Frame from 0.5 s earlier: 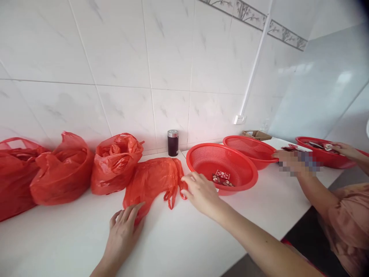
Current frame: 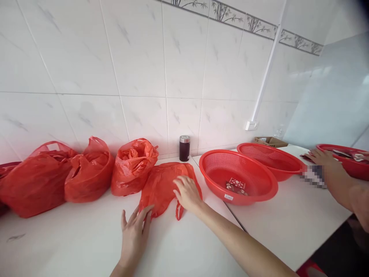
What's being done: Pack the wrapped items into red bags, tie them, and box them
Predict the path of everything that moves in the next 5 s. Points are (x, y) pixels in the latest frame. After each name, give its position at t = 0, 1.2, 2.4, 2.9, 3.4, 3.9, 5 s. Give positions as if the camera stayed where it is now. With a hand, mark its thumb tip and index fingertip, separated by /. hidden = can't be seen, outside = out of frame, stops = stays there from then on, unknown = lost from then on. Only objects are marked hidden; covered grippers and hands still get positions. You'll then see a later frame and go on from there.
thin red plastic bag: (166, 187) (180, 212) (185, 244) hidden hidden (218, 262) (197, 247)
bunch of red snack packets: (236, 186) (236, 186) (236, 186) (236, 186) (232, 187) (214, 172) (195, 240)
left hand: (148, 216)/(153, 209) (139, 214)/(145, 212) (143, 261)/(155, 230) unknown
right hand: (175, 191)/(172, 184) (207, 239)/(191, 217) (238, 255)/(209, 216) (227, 177)/(220, 167) (235, 193)/(231, 188) (208, 180)/(208, 167) (207, 222)/(202, 232)

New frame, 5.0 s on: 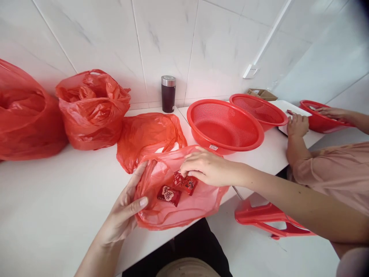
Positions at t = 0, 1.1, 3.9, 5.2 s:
thin red plastic bag: (180, 190) (183, 191) (129, 193) (157, 212)
left hand: (147, 192)/(146, 163) (146, 188)/(139, 162) unknown
right hand: (191, 171)/(185, 180) (225, 111)/(223, 111) (173, 191)/(176, 190) (169, 161)/(155, 148)

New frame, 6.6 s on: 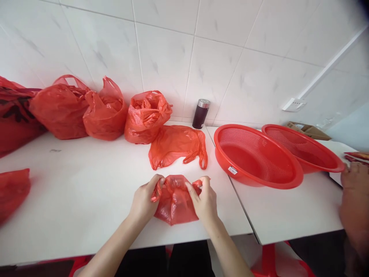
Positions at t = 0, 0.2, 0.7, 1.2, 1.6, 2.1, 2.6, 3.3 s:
thin red plastic bag: (176, 200) (178, 196) (179, 188) (177, 206) (177, 204) (176, 204) (173, 201) (165, 186)
left hand: (160, 185)/(163, 188) (155, 187)/(161, 187) (161, 173)/(166, 175) (163, 196)/(172, 190) (164, 185)/(159, 196) (163, 184)/(164, 188) (146, 186)/(148, 198) (149, 183)/(153, 180)
right hand: (189, 183)/(198, 187) (193, 176)/(201, 180) (194, 171)/(199, 176) (186, 203)/(192, 193) (196, 195)/(199, 192) (191, 197)/(197, 194) (200, 188)/(205, 194) (205, 190)/(211, 186)

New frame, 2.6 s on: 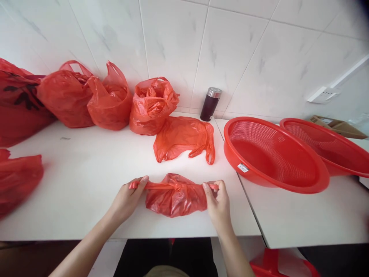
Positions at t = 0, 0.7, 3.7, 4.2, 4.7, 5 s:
red plastic colander basket: (326, 147) hidden (162, 169) (241, 152) (264, 156) (267, 162)
thin red plastic bag: (176, 196) (168, 181) hidden hidden hidden hidden
thin red plastic bag: (183, 138) (183, 138) (183, 138) (183, 138) (183, 138) (188, 130)
dark red snack packet: hidden hidden (198, 146) (247, 146) hidden hidden
small dark candy packet: hidden hidden (211, 166) (251, 155) hidden hidden
red snack packet with black and white lettering: hidden hidden (220, 156) (263, 155) hidden hidden
red snack packet with yellow label: hidden hidden (181, 178) (236, 154) (248, 157) (244, 160)
dark red snack packet with white heart: hidden hidden (228, 186) (260, 173) (262, 178) hidden
left hand: (148, 179)/(151, 191) (151, 177)/(155, 174) unknown
right hand: (205, 184)/(210, 190) (210, 187)/(217, 183) (268, 204)/(275, 204) (276, 184)/(278, 182) (270, 188)/(276, 184) (281, 200)/(290, 197)

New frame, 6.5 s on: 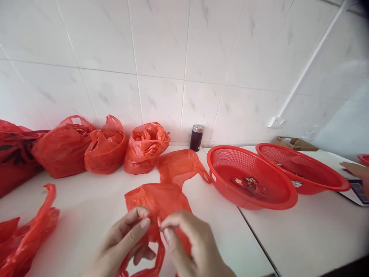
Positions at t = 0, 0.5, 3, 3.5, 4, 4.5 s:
thin red plastic bag: (159, 212) (153, 216) hidden hidden (184, 236) (182, 241)
dark red snack packet: hidden hidden hidden hidden (235, 168) (168, 235)
small dark candy packet: hidden hidden hidden hidden (238, 174) (229, 189)
right hand: (177, 218)/(170, 219) (194, 235)/(186, 211) (242, 196)/(239, 175) (245, 192)/(243, 188) (239, 165)/(234, 164) (190, 218)/(173, 217)

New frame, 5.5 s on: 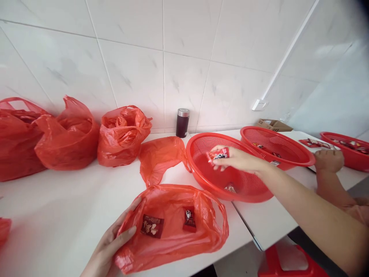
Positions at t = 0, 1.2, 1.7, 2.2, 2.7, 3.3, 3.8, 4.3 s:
thin red plastic bag: (171, 227) hidden (168, 230) (169, 230) (170, 230) (156, 211) (124, 269) (131, 258)
red snack packet with black and white lettering: (219, 155) (182, 229) (182, 229) (182, 229) (180, 238) hidden hidden hidden
red snack packet with yellow label: hidden (231, 170) (170, 218) (170, 218) (171, 218) hidden hidden hidden
dark red snack packet with white heart: (230, 189) (230, 176) (180, 208) (181, 197) (182, 198) hidden hidden hidden
right hand: (213, 165)/(210, 162) (229, 179)/(230, 173) (181, 212)/(187, 203) (214, 218)/(206, 201) (221, 208)/(214, 199) (255, 161)/(261, 152) (216, 141)/(215, 134) (143, 162)/(129, 144)

